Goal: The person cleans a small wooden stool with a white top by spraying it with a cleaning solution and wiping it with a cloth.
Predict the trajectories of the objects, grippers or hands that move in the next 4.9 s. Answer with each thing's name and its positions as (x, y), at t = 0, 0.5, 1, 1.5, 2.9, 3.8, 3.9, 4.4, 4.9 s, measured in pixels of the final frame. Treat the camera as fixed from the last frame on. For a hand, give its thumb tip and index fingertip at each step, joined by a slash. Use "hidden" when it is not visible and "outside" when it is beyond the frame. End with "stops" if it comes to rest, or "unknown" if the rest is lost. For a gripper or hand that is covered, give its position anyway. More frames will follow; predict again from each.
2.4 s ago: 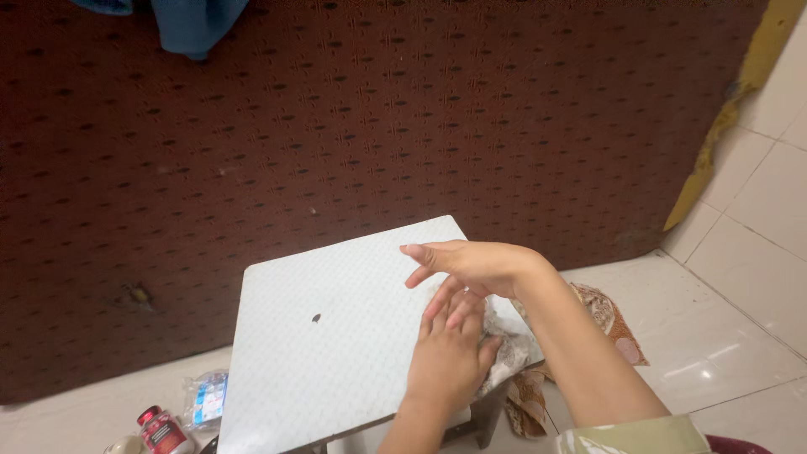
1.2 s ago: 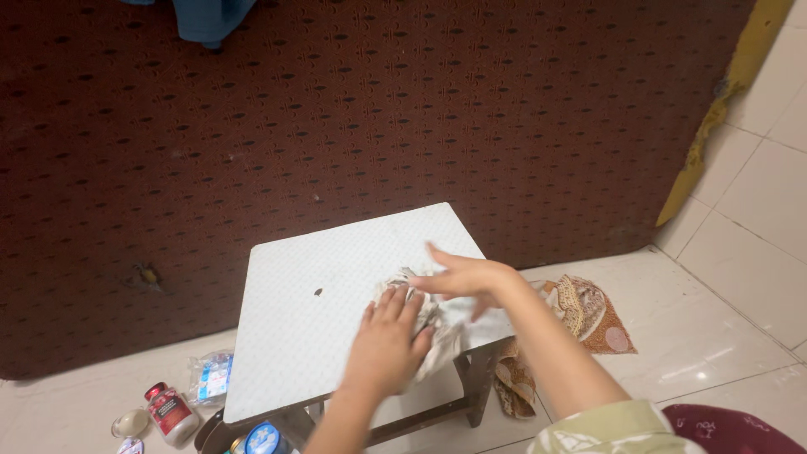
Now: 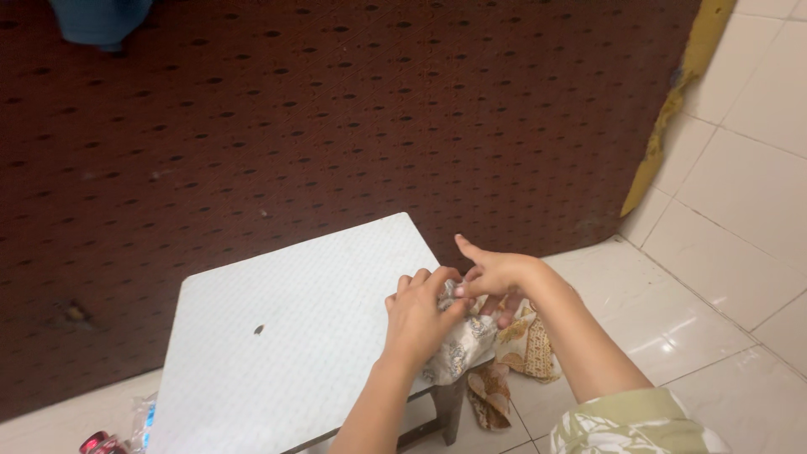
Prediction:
off-white cleaning cloth: (456, 338) (444, 340) (438, 340) (425, 344) (318, 344) (286, 387) (279, 383) (317, 389) (232, 425)
left hand: (466, 305)/(459, 282) (441, 300)/(440, 294) (439, 300)/(440, 297) (427, 306)/(430, 304) (302, 309)/(288, 302) (291, 369)/(273, 333) (284, 363)/(259, 333) (320, 423)/(323, 362) (234, 425)/(238, 403)
right hand: (458, 295)/(466, 235) (443, 295)/(457, 230) (453, 296)/(466, 247) (438, 308)/(453, 273) (395, 312)/(403, 264) (395, 376)/(370, 331) (391, 381)/(368, 340) (395, 383)/(372, 334) (401, 388)/(375, 340)

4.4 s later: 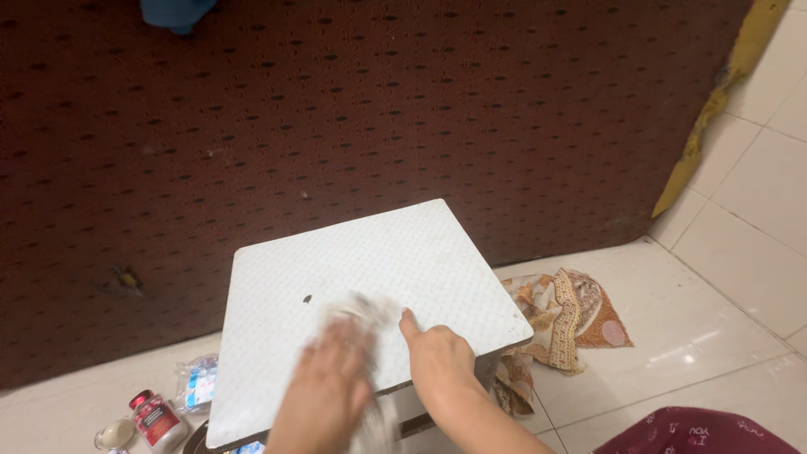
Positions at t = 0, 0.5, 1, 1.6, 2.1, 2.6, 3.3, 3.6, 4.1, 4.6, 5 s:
off-white cleaning cloth: (362, 353) (287, 379) (312, 376) (267, 347) (294, 362) (268, 397) (100, 364) outside outside outside outside
left hand: (364, 383)/(367, 330) (289, 379)/(291, 360) (316, 393)/(311, 348) (287, 355)/(283, 344) (301, 354)/(281, 319) (256, 343)/(254, 335) outside outside outside outside outside
right hand: (431, 353)/(409, 309) (435, 359)/(411, 314) (435, 359)/(410, 310) (441, 354)/(408, 310) (434, 364)/(406, 310) (383, 359)/(410, 299) (117, 299)/(24, 236) outside outside (84, 422)/(54, 440) (113, 410)/(83, 427)

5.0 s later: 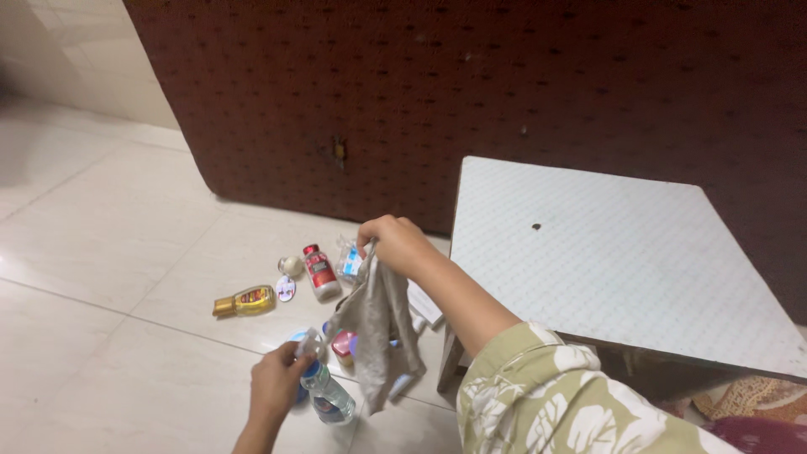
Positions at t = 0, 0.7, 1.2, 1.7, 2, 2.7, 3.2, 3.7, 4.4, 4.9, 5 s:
off-white cleaning cloth: (381, 328) (766, 210) outside outside outside outside outside outside outside outside outside
spray bottle of blue cleaner: (324, 388) (706, 267) (746, 290) (612, 280) (585, 278) (715, 301) (601, 269) (496, 238) (554, 325) (623, 281) (615, 288)
left hand: (312, 356)/(302, 353) (612, 79)/(590, 82) (678, 189)/(656, 165) (654, 203)/(616, 214) (640, 218)/(603, 224) (732, 190)/(694, 196) (655, 206)/(617, 212) (523, 157)/(489, 177) (628, 262)/(587, 253) (693, 223)/(655, 207) (648, 194)/(616, 190)
right hand: (382, 249)/(360, 251) outside/(795, 47) outside outside outside outside outside outside outside outside outside

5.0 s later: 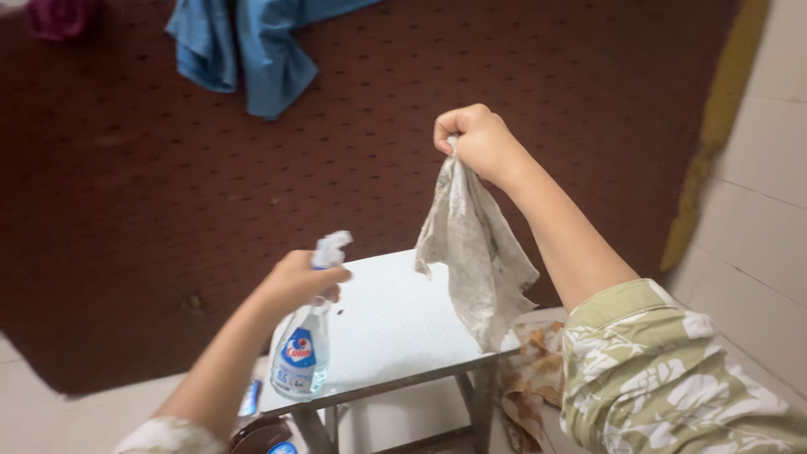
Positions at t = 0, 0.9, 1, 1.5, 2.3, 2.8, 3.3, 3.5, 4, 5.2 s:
off-white cleaning cloth: (474, 250) (222, 382) (237, 372) (249, 356) (315, 240) (421, 220) (351, 257) (332, 269) (340, 294) (463, 314)
spray bottle of blue cleaner: (304, 338) outside outside outside hidden hidden hidden hidden hidden (281, 365)
left hand: (344, 279)/(340, 281) outside outside outside (238, 230)/(246, 232) (357, 203)/(347, 230) (316, 197)/(324, 206) (336, 222)/(340, 229) (321, 256)/(331, 247) (500, 328)/(482, 309)
right hand: (466, 153)/(452, 156) (211, 312)/(200, 319) (222, 321)/(216, 326) (247, 308)/(243, 310) (353, 150)/(338, 144) (490, 127)/(476, 108) (504, 127)/(495, 109) (467, 169)/(462, 155) (477, 224)/(461, 198) (510, 248)/(498, 222)

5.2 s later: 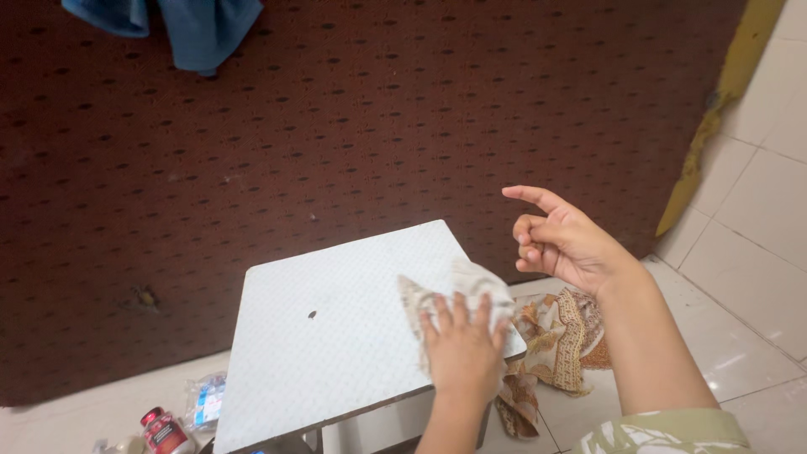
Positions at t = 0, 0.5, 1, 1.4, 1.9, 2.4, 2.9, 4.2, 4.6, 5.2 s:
off-white cleaning cloth: (459, 303) (350, 320) (294, 353) (461, 329) (396, 314) (268, 341) (335, 301) (352, 341) (379, 335) (341, 284)
small wooden stool with white top: (363, 328) (363, 328) (363, 328) (363, 328) (363, 328) (363, 328) (363, 328) (388, 306) (402, 286) (407, 301)
left hand: (504, 323)/(481, 296) (391, 328)/(384, 305) (319, 365)/(302, 330) (473, 351)/(477, 313) (440, 334)/(425, 308) (281, 336)/(255, 315) (342, 314)/(340, 289) (390, 403)/(366, 333) (365, 319)/(352, 304) (327, 270)/(303, 257)
right hand: (524, 231)/(507, 194) (518, 251)/(500, 212) (558, 246)/(549, 222) (522, 243)/(510, 216) (467, 248)/(461, 241) (461, 260)/(454, 260) (490, 259)/(472, 224) (498, 321)/(477, 290) (460, 327)/(438, 285) (463, 299)/(488, 271)

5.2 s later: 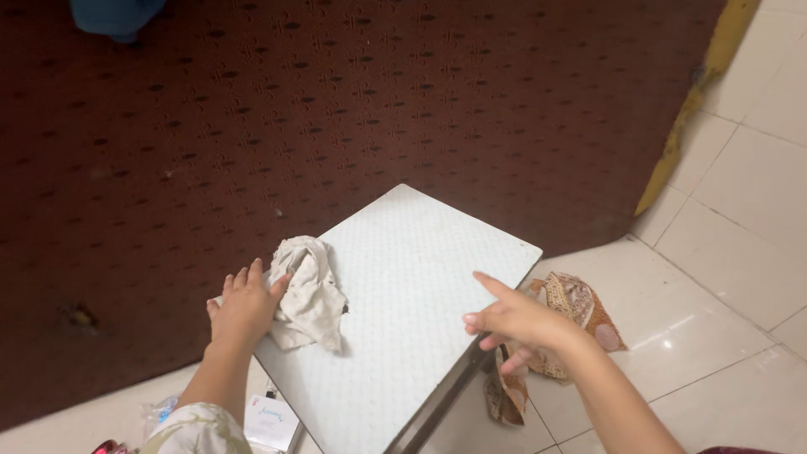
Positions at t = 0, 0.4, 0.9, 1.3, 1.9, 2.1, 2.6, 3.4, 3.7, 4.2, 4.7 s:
off-white cleaning cloth: (305, 294) (293, 301) (256, 362) (256, 381) (323, 326) (325, 327) (280, 349) (416, 347) (286, 331) (302, 341) (368, 334)
small wooden stool with white top: (385, 309) (375, 318) (350, 333) (340, 333) (370, 273) stops
left hand: (287, 279)/(256, 263) (267, 286)/(243, 292) (224, 366)/(189, 346) outside/(252, 385) (385, 390)/(324, 344) (393, 327)/(346, 309) (327, 330)/(302, 323) (475, 340)/(470, 323) (330, 322)/(329, 307) (332, 322)/(348, 300) (408, 325)/(426, 312)
right hand: (460, 315)/(482, 277) (457, 299)/(472, 286) (527, 319)/(516, 297) (443, 386)/(429, 320) (508, 378)/(525, 333) (477, 385)/(495, 321) (484, 413)/(485, 330) (499, 358)/(522, 307) (514, 361)/(531, 312) (522, 342)/(545, 293) (494, 374)/(517, 308)

